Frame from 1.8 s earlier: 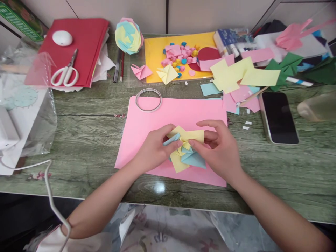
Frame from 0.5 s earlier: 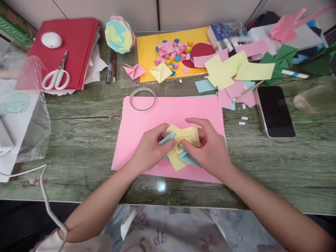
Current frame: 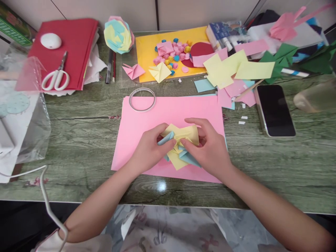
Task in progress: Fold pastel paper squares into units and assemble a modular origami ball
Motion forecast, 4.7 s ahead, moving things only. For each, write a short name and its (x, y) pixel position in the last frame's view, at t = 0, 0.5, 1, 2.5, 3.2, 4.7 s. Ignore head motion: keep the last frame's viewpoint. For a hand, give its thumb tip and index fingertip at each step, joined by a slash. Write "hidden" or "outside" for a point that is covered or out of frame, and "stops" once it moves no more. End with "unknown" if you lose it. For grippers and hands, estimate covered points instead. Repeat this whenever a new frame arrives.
left hand: (174, 141)/(169, 143) (174, 141)/(175, 135) (175, 136)/(170, 140) (174, 139)/(168, 143) (176, 140)/(170, 145) (179, 142)/(175, 144)

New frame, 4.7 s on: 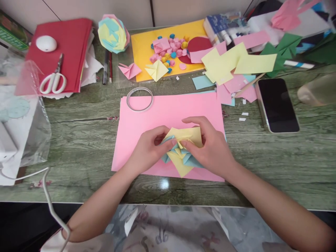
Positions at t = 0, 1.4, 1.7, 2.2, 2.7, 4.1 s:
yellow and blue origami assembly: (182, 149) (179, 140) (182, 140) (178, 134) (178, 138) (180, 146)
left hand: (176, 141)/(173, 143) (172, 134)/(181, 128) (177, 140)/(185, 130) (170, 136)/(177, 129) (168, 141)/(170, 132) (172, 146)/(173, 125)
right hand: (187, 142)/(183, 124) (183, 137)/(182, 123) (184, 135)/(184, 129) (187, 132)/(188, 122) (189, 138)/(185, 126) (186, 138)/(184, 137)

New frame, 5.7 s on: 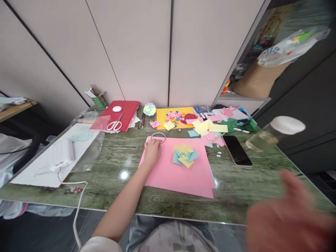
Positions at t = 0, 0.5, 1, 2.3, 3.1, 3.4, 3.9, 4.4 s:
thin white tape roll: (158, 138) (154, 137) (186, 111) (176, 113) (175, 109) (179, 108) (175, 110) (171, 112)
left hand: (159, 146)/(163, 143) (157, 144)/(162, 141) (188, 124)/(185, 108) (183, 128)/(190, 114) (184, 129)/(199, 110) (185, 131)/(204, 110) (184, 129)/(193, 115) (181, 130)/(192, 115)

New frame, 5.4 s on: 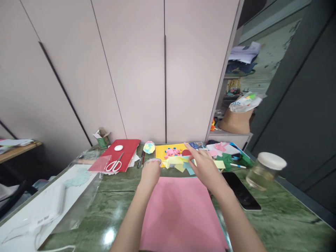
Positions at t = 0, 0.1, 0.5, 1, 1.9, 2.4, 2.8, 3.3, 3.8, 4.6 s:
yellow and blue origami assembly: (180, 164) (182, 164) (192, 164) (197, 167) (195, 157) (180, 164) (177, 164) (169, 156) stops
thin white tape roll: (154, 162) (153, 163) (150, 176) stops
left hand: (159, 168)/(161, 167) (160, 167)/(162, 164) (180, 163)/(184, 161) (190, 171)/(190, 161) (193, 174)/(192, 173) (176, 166)/(176, 157) (176, 165)/(175, 162) (169, 161)/(166, 157) (170, 162)/(159, 150) (170, 161)/(164, 154)
right hand: (193, 161)/(185, 146) (195, 157)/(191, 140) (203, 158)/(214, 145) (205, 165)/(205, 167) (198, 161)/(221, 143) (185, 168)/(212, 151) (187, 188)/(182, 190) (177, 175)/(172, 160) (176, 173)/(172, 158) (177, 172)/(171, 159)

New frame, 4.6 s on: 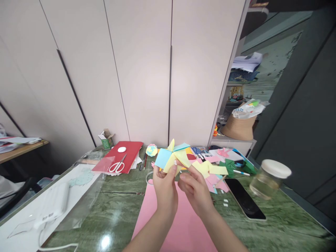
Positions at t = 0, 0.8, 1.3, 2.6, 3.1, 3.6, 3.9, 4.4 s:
yellow and blue origami assembly: (173, 157) (172, 160) (171, 162) (171, 158) (186, 162) (188, 163) (188, 163) (185, 163)
left hand: (175, 163)/(168, 156) (175, 165)/(166, 156) (173, 164)/(164, 155) (170, 163)/(165, 155) (187, 168)/(180, 158) (191, 169)/(182, 159) (190, 169)/(182, 162) (188, 169)/(179, 161)
right hand: (181, 174)/(176, 162) (182, 174)/(177, 160) (180, 178)/(171, 170) (181, 175)/(200, 153) (186, 167)/(187, 155) (188, 166)/(187, 156) (187, 166)/(187, 156) (184, 168)/(184, 160)

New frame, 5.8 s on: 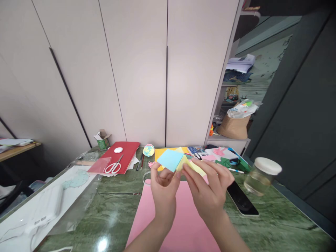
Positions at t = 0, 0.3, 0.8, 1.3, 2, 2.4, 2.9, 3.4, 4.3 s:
yellow and blue origami assembly: (178, 162) (177, 164) (178, 166) (178, 162) (181, 168) (183, 167) (182, 166) (178, 165) (175, 159)
left hand: (178, 169)/(166, 162) (179, 170)/(167, 162) (180, 172)/(169, 167) (176, 168)/(166, 163) (181, 173)/(169, 165) (180, 169)/(172, 164) (179, 170)/(176, 171) (176, 166)/(171, 162) (172, 163)/(169, 161)
right hand: (187, 170)/(186, 167) (184, 170)/(184, 168) (185, 171)/(186, 168) (184, 170)/(185, 169) (187, 171)/(186, 168) (187, 170)/(187, 170) (187, 170)/(186, 171) (203, 162)/(201, 162) (199, 158)/(198, 155)

